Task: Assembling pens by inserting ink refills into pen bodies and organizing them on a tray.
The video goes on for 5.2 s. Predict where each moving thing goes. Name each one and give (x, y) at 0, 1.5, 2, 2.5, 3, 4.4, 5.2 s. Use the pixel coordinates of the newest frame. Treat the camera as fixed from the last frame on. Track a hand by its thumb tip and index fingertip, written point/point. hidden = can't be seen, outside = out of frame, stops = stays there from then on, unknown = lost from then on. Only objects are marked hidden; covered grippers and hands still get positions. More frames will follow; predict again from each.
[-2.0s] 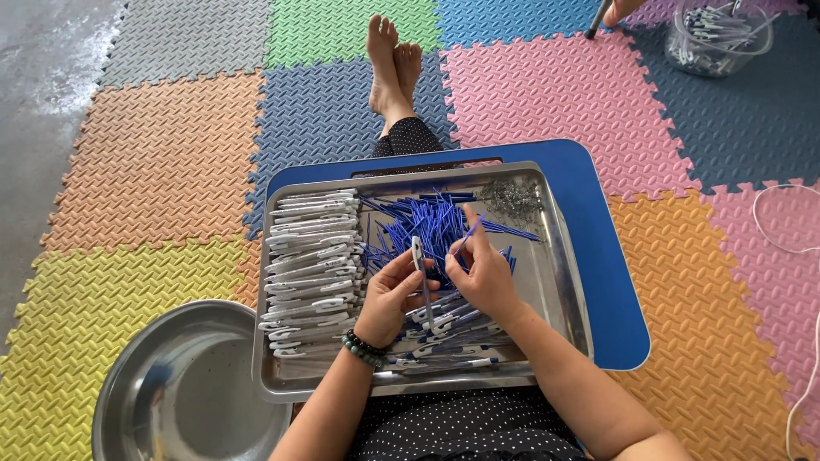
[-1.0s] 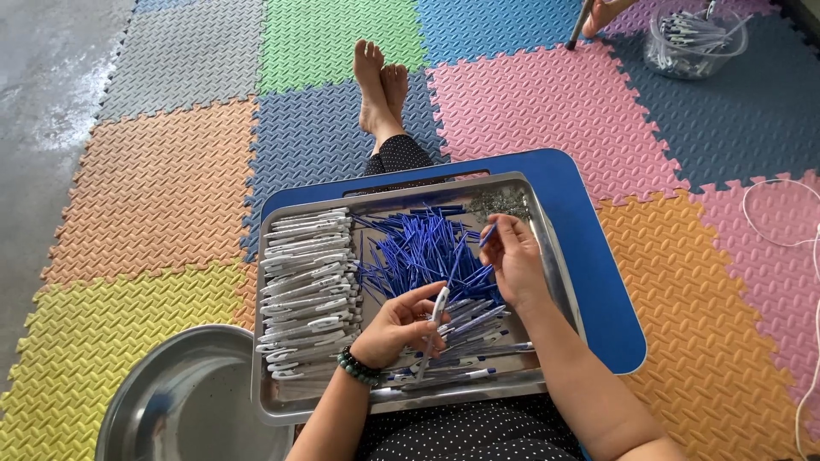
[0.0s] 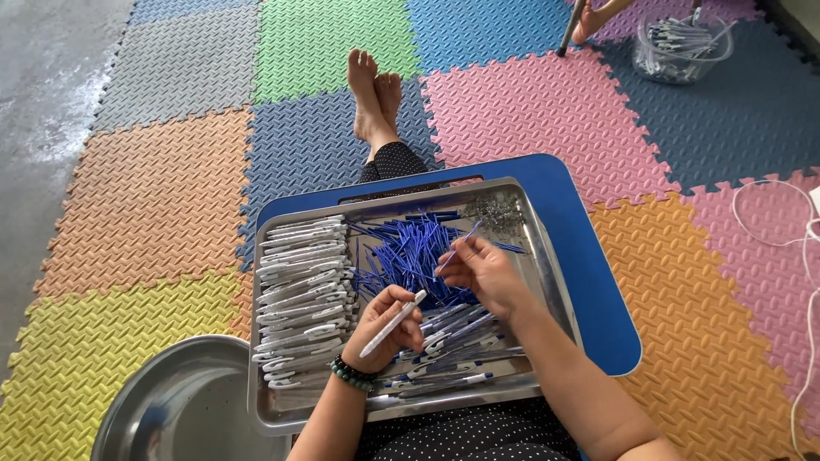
white and clear pen body: hidden hidden hidden (411, 323) (408, 285) (423, 293) (424, 295)
thin blue ink refill: (457, 248) (551, 207) (546, 207) stops
left hand: (396, 303)/(409, 295) (335, 303)/(330, 296) (419, 333)/(416, 322) (397, 340)/(400, 328) (391, 264)/(398, 257) (423, 288)/(411, 266) (423, 290)/(411, 267)
right hand: (465, 238)/(460, 245) (548, 204)/(544, 206) (546, 204)/(540, 207) (543, 206)/(540, 207) stops

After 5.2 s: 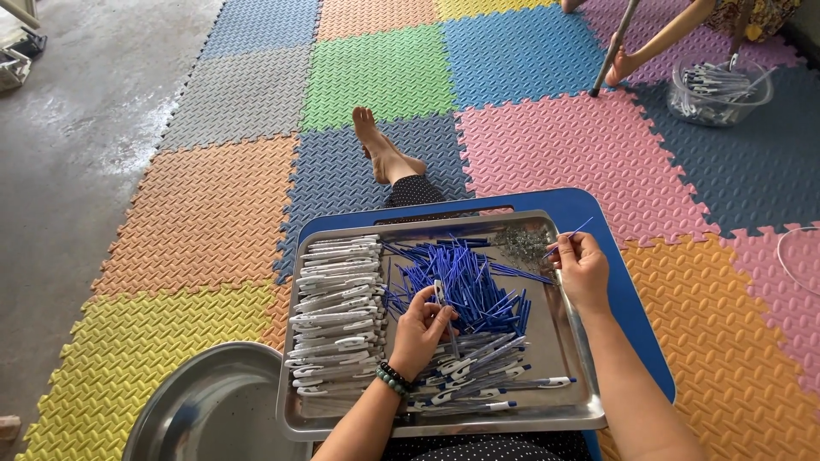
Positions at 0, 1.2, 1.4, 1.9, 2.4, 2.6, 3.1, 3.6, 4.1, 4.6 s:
white and clear pen body: (446, 315) (443, 309) (443, 311) (445, 313) (443, 311) (454, 323) (458, 354) (450, 348) (443, 344) (443, 352)
thin blue ink refill: (568, 237) (473, 280) (476, 282) (472, 300) hidden hidden hidden hidden hidden hidden
dark blue pen plunger: hidden hidden hidden hidden hidden (457, 285) (505, 269) (514, 261) hidden hidden
left hand: (445, 310)/(434, 287) (444, 315)/(435, 285) (445, 316)/(436, 286) (448, 317)/(437, 287) (443, 314)/(437, 288) (455, 329)/(451, 300) (461, 356)/(468, 324) (455, 353)/(465, 305) (447, 341)/(449, 292) (445, 333)/(454, 313)
right hand: (564, 236)/(559, 240) (450, 296)/(453, 289) (450, 298)/(455, 291) (447, 304)/(449, 296) (456, 292)/(457, 270) (461, 280)/(460, 290) (522, 245)/(510, 249) (537, 245)/(526, 244) (474, 275)/(472, 269) (466, 283)/(456, 295)

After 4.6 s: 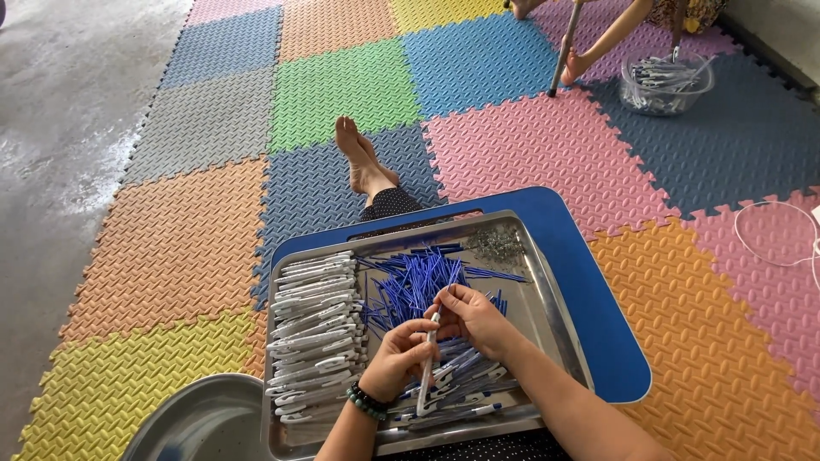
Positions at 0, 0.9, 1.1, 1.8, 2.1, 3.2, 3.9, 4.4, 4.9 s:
white and clear pen body: (428, 364) (394, 339) (395, 341) (396, 346) (278, 303) hidden hidden hidden hidden
white and clear pen body: hidden hidden hidden hidden hidden (433, 364) (431, 349) (438, 333) (430, 330)
thin blue ink refill: (451, 284) (451, 295) (497, 232) (535, 237) (535, 239) (535, 241) (534, 243) (534, 244) (480, 268)
left hand: (428, 344)/(435, 323) (398, 322)/(412, 328) (398, 321)/(412, 329) (389, 322)/(391, 307) (290, 311)/(280, 294) (447, 384)/(444, 362) (442, 356)/(435, 346) (427, 321)/(425, 293) (425, 322)/(427, 296)
right hand: (444, 292)/(436, 304) (449, 299)/(444, 293) (495, 250)/(494, 243) (525, 249)/(519, 248) (527, 247)/(520, 253) (526, 252)/(523, 254) (526, 253)/(522, 255) (526, 256)/(523, 257) (466, 285)/(457, 289)

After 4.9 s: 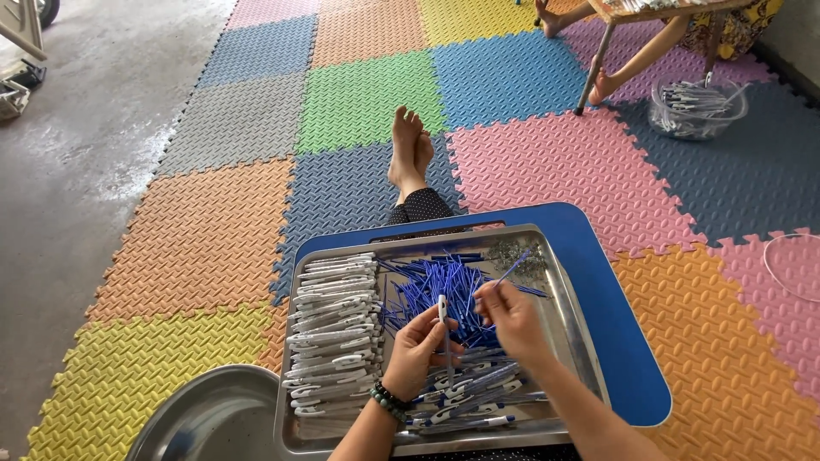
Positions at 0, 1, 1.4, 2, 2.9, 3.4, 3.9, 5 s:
white and clear pen body: (446, 336) (446, 337) (445, 337) (441, 342) (450, 362) (443, 373) (420, 351) (412, 354)
thin blue ink refill: (501, 278) (483, 319) (476, 334) hidden hidden hidden hidden hidden
thin blue ink refill: hidden hidden hidden hidden hidden hidden (466, 305) (481, 290)
left hand: (442, 327)/(445, 302) (443, 333)/(437, 305) (443, 334)/(435, 305) (439, 336)/(437, 310) (451, 356)/(454, 312) (443, 345)/(455, 329) (419, 327)/(433, 335) (414, 332)/(425, 336)
right hand: (485, 293)/(476, 297) (448, 330)/(451, 322) (445, 328)/(445, 325) (457, 310)/(460, 280) (484, 289)/(475, 289) (451, 310)/(442, 322) (452, 311)/(446, 317) (489, 283)/(488, 281)

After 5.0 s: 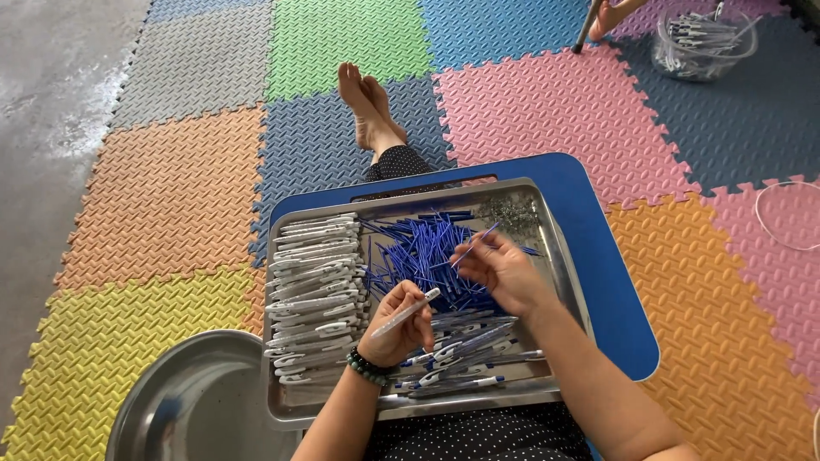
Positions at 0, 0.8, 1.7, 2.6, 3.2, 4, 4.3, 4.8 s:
white and clear pen body: (405, 314) (451, 327) hidden hidden hidden hidden hidden hidden
thin blue ink refill: (474, 246) (561, 203) (567, 204) (573, 203) (578, 205) (473, 268) (469, 282) (470, 284)
left hand: (406, 292)/(418, 295) (442, 309)/(447, 308) (368, 289)/(370, 285) (426, 305)/(426, 295) (424, 288)/(404, 252) (418, 289)/(419, 265) (422, 289)/(423, 264) (431, 297)/(425, 264)
right hand: (482, 239)/(481, 237) (554, 200)/(555, 201) (570, 197)/(569, 200) (571, 198)/(570, 200) (559, 205)/(573, 201) (439, 281)/(446, 276) (436, 289)/(440, 283) (434, 292)/(439, 284)

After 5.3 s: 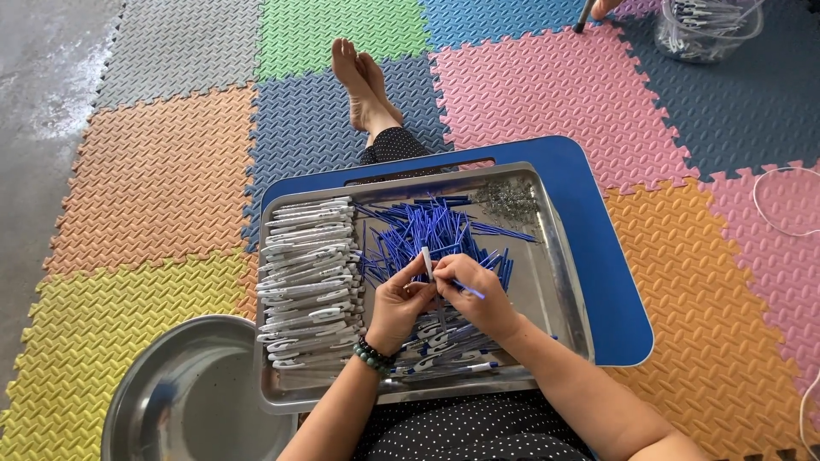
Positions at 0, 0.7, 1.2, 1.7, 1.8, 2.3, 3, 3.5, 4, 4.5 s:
white and clear pen body: (432, 284) (427, 299) (437, 311) (437, 314) (437, 317) (440, 317) (433, 341) (419, 326) (407, 321) (400, 319)
thin blue ink refill: hidden hidden hidden hidden hidden hidden hidden hidden (455, 257) (499, 224)
dark blue pen plunger: hidden hidden (449, 265) (451, 269) (453, 270) (455, 271) (478, 260) (441, 265) hidden hidden
left hand: (431, 288)/(419, 255) (424, 292)/(420, 260) (438, 309)/(442, 276) (438, 311)/(445, 279) (438, 312)/(445, 280) (441, 315)/(446, 281) (436, 339)/(455, 292) (423, 311)/(432, 269) (413, 299)/(423, 288) (405, 296)/(413, 288)
right hand: (432, 279)/(436, 276) (443, 264)/(440, 247) (451, 253)/(446, 262) (452, 254)/(458, 267) (454, 255)/(455, 266) (450, 255)/(461, 269) (502, 223)/(495, 232) (449, 252)/(439, 268) (463, 247)/(456, 254) (506, 215)/(504, 220)

